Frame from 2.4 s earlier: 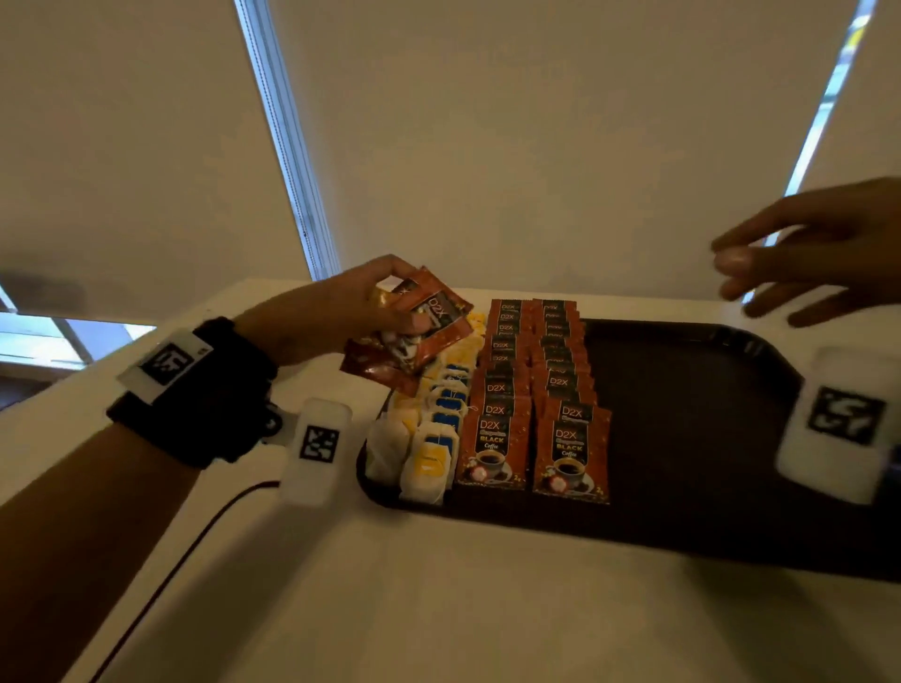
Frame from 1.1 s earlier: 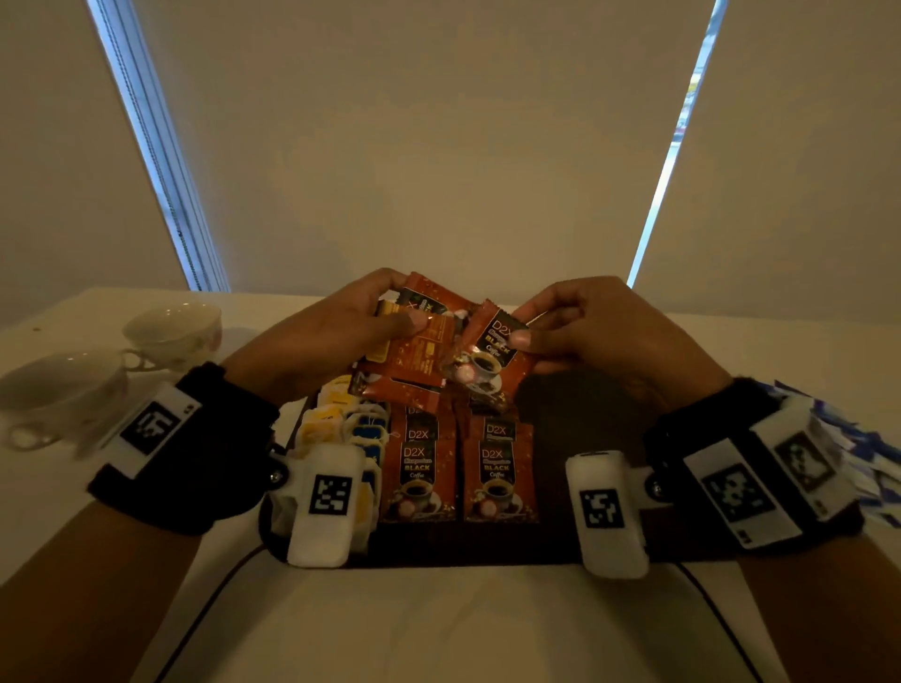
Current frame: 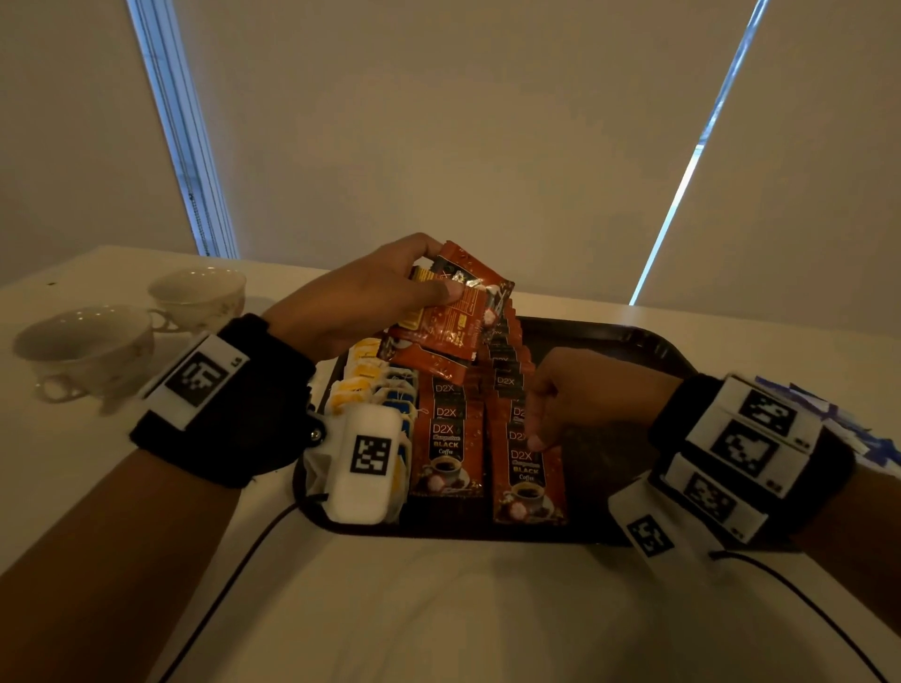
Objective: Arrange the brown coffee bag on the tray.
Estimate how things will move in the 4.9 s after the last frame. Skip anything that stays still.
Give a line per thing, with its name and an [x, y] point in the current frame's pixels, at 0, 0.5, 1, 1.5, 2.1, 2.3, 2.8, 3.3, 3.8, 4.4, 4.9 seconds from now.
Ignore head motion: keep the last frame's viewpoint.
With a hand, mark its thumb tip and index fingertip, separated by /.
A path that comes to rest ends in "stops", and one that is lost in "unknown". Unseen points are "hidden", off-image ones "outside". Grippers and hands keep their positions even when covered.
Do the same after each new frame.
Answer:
bunch of brown coffee sachets: [450, 315] [447, 317] [445, 333] [426, 352] [414, 306] [416, 312] [416, 319] [415, 322] [452, 341] [439, 365] [408, 292]
brown coffee sachet: hidden hidden [481, 294] [502, 323] [471, 449] [447, 467] [439, 479] [444, 451] [453, 455] stops
brown coffee sachet: hidden hidden hidden hidden hidden hidden hidden hidden [470, 322] [501, 322] [479, 389]
left hand: [460, 282]/[463, 268] [461, 282]/[462, 267] [465, 301]/[474, 283] [471, 315]/[481, 300] [440, 261]/[453, 255] [445, 266]/[459, 260] [446, 270]/[460, 267] [448, 276]/[459, 273] [473, 311]/[491, 287] [469, 344]/[500, 313] [427, 285]/[435, 259]
right hand: [523, 439]/[523, 430] [524, 490]/[520, 448] [510, 291]/[511, 287] [519, 316]/[519, 319] [508, 440]/[505, 450] [477, 457]/[485, 469] [451, 512]/[453, 467] [443, 453]/[458, 436] [472, 346]/[472, 357] [535, 325]/[508, 257] [510, 393]/[508, 381]

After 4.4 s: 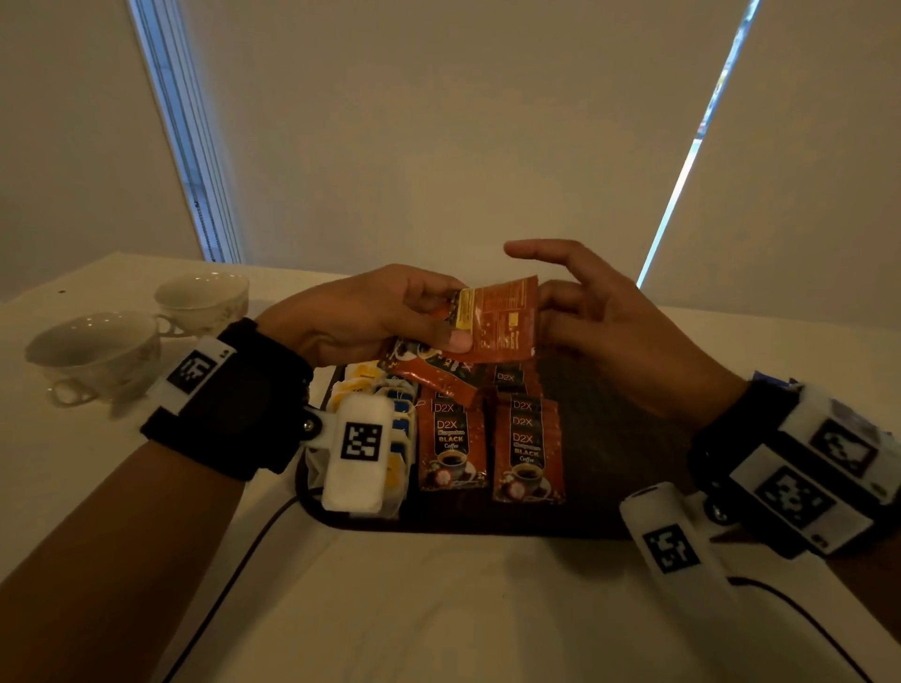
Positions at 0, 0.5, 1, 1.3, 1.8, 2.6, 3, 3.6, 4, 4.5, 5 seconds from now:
bunch of brown coffee sachets: [436, 363] [406, 293] [406, 301] [413, 303] [423, 316] [430, 339] [433, 348] [436, 357] hidden hidden hidden
brown coffee sachet: [496, 320] [474, 387] [444, 466] [432, 463] [440, 463] stops
brown coffee sachet: hidden hidden hidden hidden hidden [524, 428] [528, 476] [534, 472] [540, 485] stops
brown coffee sachet: hidden hidden hidden hidden hidden hidden hidden hidden [449, 385] [480, 369] [447, 422]
left hand: [464, 342]/[495, 312] [424, 286]/[432, 260] [428, 287]/[435, 260] [434, 292]/[441, 265] [452, 309]/[452, 282] [440, 330]/[462, 303] [441, 340]/[462, 308] [444, 349]/[463, 313] [463, 378]/[490, 340] [456, 358]/[473, 339] [460, 364]/[477, 349]
right hand: [529, 322]/[501, 257] [507, 390]/[504, 378] [463, 461]/[471, 417] [450, 496]/[445, 451] [434, 342]/[438, 362] [552, 403]/[543, 397] [535, 432]/[524, 431] [534, 430]/[531, 418] [439, 375]/[440, 288] [492, 357]/[504, 330] [469, 381]/[469, 381]

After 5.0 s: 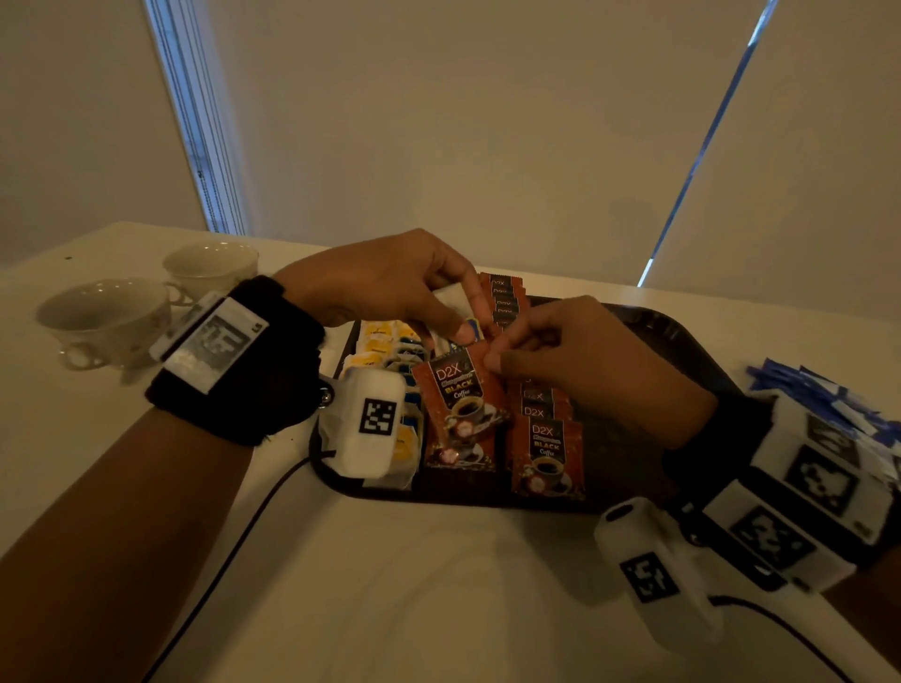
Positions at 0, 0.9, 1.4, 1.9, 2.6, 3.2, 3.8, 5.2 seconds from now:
brown coffee sachet: [462, 394] [467, 443] [470, 428] [481, 444] stops
white tea bag with blue tag: [453, 310] [395, 300] [346, 429] [351, 428] [360, 447] hidden hidden hidden
left hand: [476, 338]/[493, 323] [406, 292]/[439, 285] [340, 406]/[355, 397] [353, 425]/[375, 379] [421, 410]/[449, 373] [525, 414]/[500, 325] [514, 418]/[474, 326] [505, 409]/[489, 334]
right hand: [484, 355]/[484, 355] [451, 459]/[436, 409] [459, 434]/[447, 390] [600, 407]/[600, 383] [575, 437]/[570, 429] [568, 409]/[551, 388] [552, 308]/[528, 344] [558, 296]/[518, 323]

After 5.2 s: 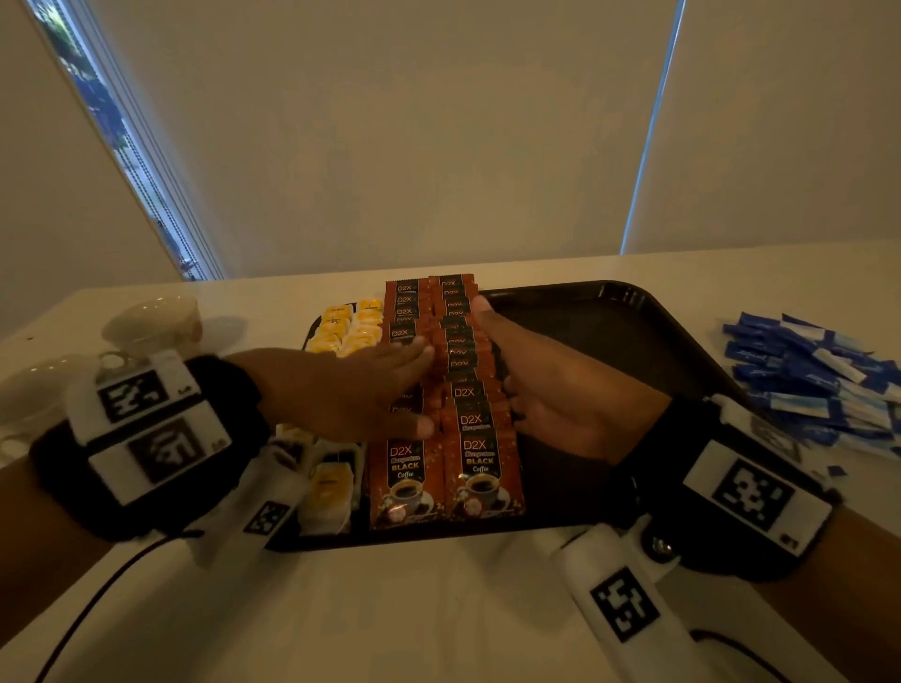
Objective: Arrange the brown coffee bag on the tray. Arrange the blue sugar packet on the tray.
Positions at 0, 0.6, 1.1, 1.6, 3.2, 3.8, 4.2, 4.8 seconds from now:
bunch of blue sugar sticks: hidden hidden hidden hidden hidden [502, 287] [515, 271] [547, 248]
blue sugar stick: hidden hidden hidden hidden hidden hidden [438, 249] [459, 247]
left hand: [438, 430]/[429, 347] [407, 474]/[414, 357] [484, 382]/[462, 239] unknown
right hand: [470, 303]/[446, 334] [475, 318]/[456, 351] [534, 289]/[532, 311] unknown

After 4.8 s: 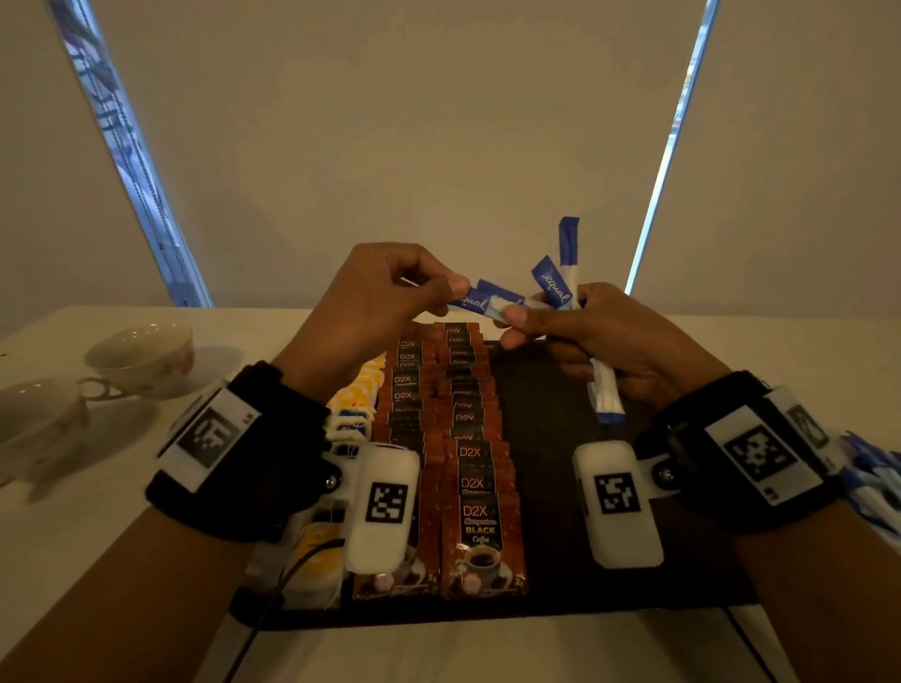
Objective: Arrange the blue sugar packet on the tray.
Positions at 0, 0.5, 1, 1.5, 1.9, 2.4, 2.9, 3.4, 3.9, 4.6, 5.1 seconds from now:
bunch of blue sugar sticks: [572, 310] [582, 296] [609, 314] [570, 320] [581, 304] [548, 290] [557, 284] [625, 321] [570, 327] [572, 326] [479, 338]
blue sugar stick: [486, 303] [479, 298] [541, 337] [515, 350] stops
blue sugar stick: hidden hidden hidden hidden hidden [493, 310] [489, 296] [545, 341] [522, 369] stops
left hand: [466, 277]/[462, 287] [488, 298]/[490, 296] [395, 229]/[401, 231] [375, 205]/[385, 210] [380, 215]/[389, 225] [478, 317]/[483, 315] [479, 299]/[479, 297] [405, 254]/[413, 253] [396, 257]/[404, 257] [403, 262]/[409, 261] [468, 279]/[466, 301]
right hand: [511, 310]/[508, 317] [510, 299]/[530, 307] [559, 350]/[585, 343] [546, 358]/[560, 346] [546, 321]/[551, 331] [490, 317]/[504, 333] [489, 301]/[502, 307] [575, 348]/[585, 352] [551, 371]/[563, 370] [537, 359]/[555, 354] [437, 357]/[460, 382]

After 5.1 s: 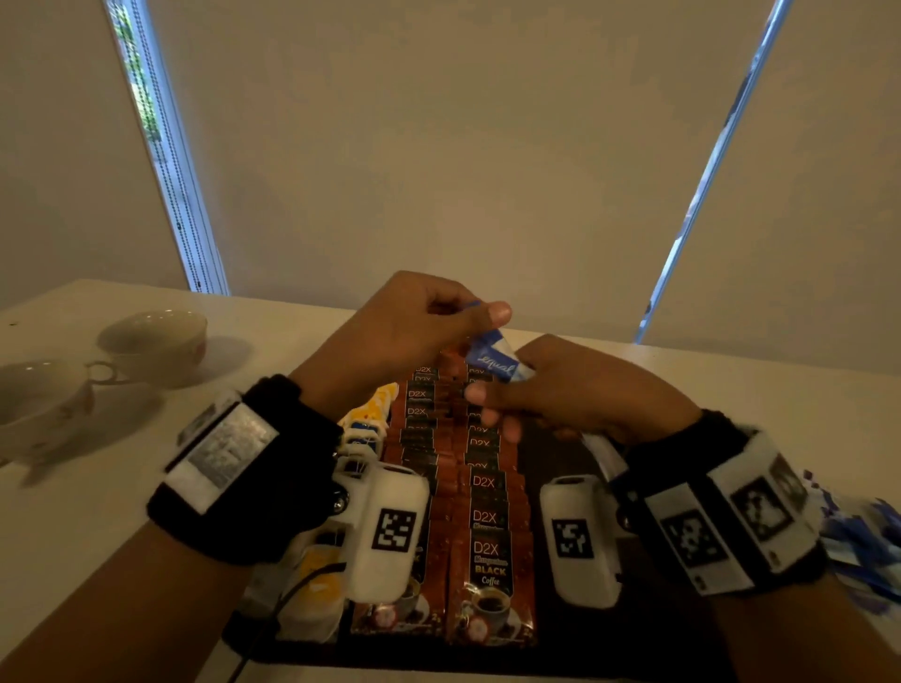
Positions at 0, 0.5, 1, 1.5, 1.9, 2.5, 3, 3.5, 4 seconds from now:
bunch of blue sugar sticks: [510, 366] [625, 351] [617, 325] [642, 328] [620, 368] [588, 368] [561, 332] [590, 316] [598, 307]
blue sugar stick: [496, 335] [525, 319] [507, 317] [533, 334] [551, 401] [538, 402] stops
left hand: [506, 305]/[499, 326] [495, 295]/[499, 290] [493, 317]/[497, 289] [479, 311]/[482, 306] [456, 288]/[461, 284] [460, 297]/[461, 295] [489, 298]/[481, 309] [481, 308]/[486, 308] [498, 320]/[499, 315]
right hand: [464, 382]/[485, 411] [565, 293]/[532, 347] [539, 334]/[547, 341] [577, 346]/[579, 353] [583, 401]/[589, 405] [567, 406]/[584, 402] [503, 350]/[522, 368] [529, 317]/[538, 345] [539, 316]/[547, 334]

